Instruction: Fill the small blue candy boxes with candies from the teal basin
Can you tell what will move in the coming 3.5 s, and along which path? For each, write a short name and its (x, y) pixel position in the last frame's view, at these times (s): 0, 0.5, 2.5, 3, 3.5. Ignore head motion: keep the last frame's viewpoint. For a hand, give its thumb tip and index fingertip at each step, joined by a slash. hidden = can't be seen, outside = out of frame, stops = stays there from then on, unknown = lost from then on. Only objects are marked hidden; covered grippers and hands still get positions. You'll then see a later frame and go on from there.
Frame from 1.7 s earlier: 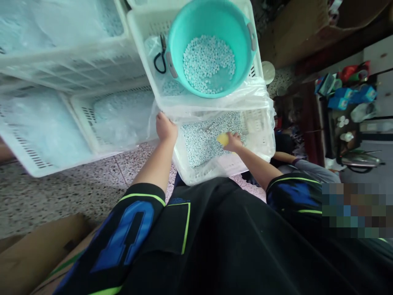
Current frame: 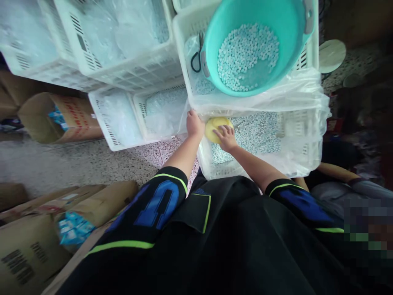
yellow plastic bowl: (217, 129) (233, 152) (259, 140) stops
teal basin of candies: (255, 43) (255, 43) (255, 43) (248, 31) (256, 26)
left hand: (196, 119)/(196, 112) (196, 118)/(197, 111) (194, 72)/(180, 46) (224, 50)/(221, 49) (190, 72)/(188, 61)
right hand: (221, 141)/(213, 130) (240, 161)/(226, 152) (262, 200)/(267, 198) unknown

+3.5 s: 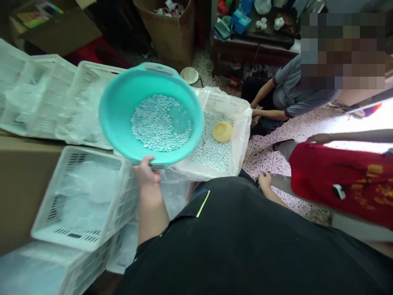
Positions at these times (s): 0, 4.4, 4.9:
teal basin of candies: (152, 116) (214, 150) (214, 150)
black scissors: hidden (174, 207) (186, 224)
left hand: (152, 156)/(146, 154) (181, 208)/(190, 207) (192, 219)/(194, 219)

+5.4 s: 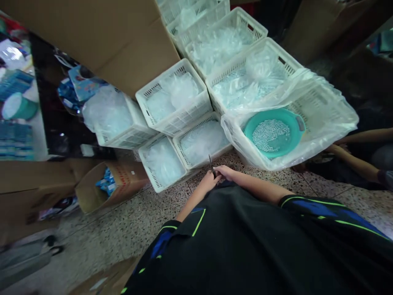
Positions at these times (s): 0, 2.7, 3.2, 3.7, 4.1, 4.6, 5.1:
black scissors: (212, 168) (249, 161) (247, 169) (219, 145) (207, 141) (204, 147) (205, 150)
left hand: (221, 176)/(219, 174) (206, 132)/(206, 132) unknown

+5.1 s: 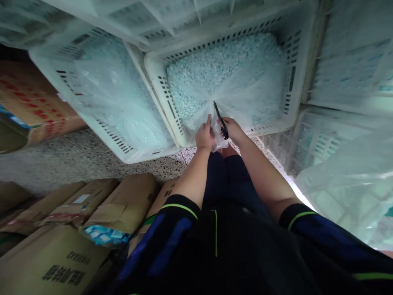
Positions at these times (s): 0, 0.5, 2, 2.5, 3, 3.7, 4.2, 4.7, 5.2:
black scissors: (222, 122) (219, 121) (220, 118) (250, 105) (226, 115) (224, 119) stops
left hand: (211, 129)/(210, 116) (211, 129)/(212, 117) (203, 110)/(203, 119) (218, 97)/(209, 103) (215, 106)/(214, 111) (216, 108)/(214, 114) stops
right hand: (211, 117)/(216, 125) (212, 115)/(218, 126) (212, 115)/(220, 125) (244, 102)/(240, 119) (214, 114)/(225, 125) (214, 117)/(223, 128) (214, 116)/(220, 128) (217, 111)/(223, 130) (215, 111)/(223, 128)

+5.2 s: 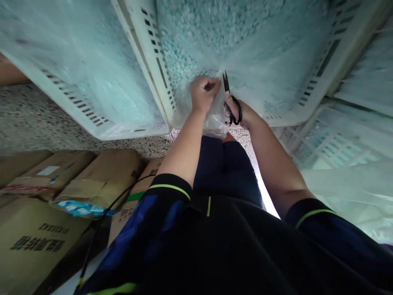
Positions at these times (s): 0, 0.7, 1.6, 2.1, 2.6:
black scissors: (230, 98) (229, 92) (227, 92) (222, 89) (218, 87)
clear plastic bag of candies: (236, 49) (239, 60) (234, 53) (236, 50) (234, 47)
left hand: (224, 81)/(216, 88) (223, 78)/(216, 86) (220, 72)/(211, 82) (221, 78)/(216, 84) unknown
right hand: (222, 86)/(226, 111) (220, 87)/(222, 107) (217, 92)/(226, 103) unknown

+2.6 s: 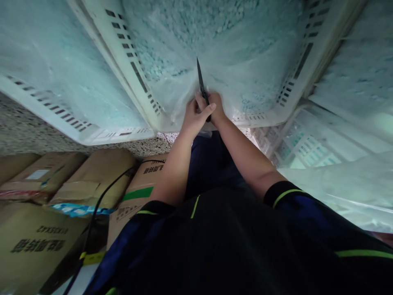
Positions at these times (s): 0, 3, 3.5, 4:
teal basin of candies: hidden (344, 155) (347, 154) outside
clear plastic bag of candies: (212, 51) (256, 99) (298, 121) (347, 147)
right hand: (190, 98)/(200, 106) (357, 174)/(362, 165) (357, 173)/(358, 166) unknown

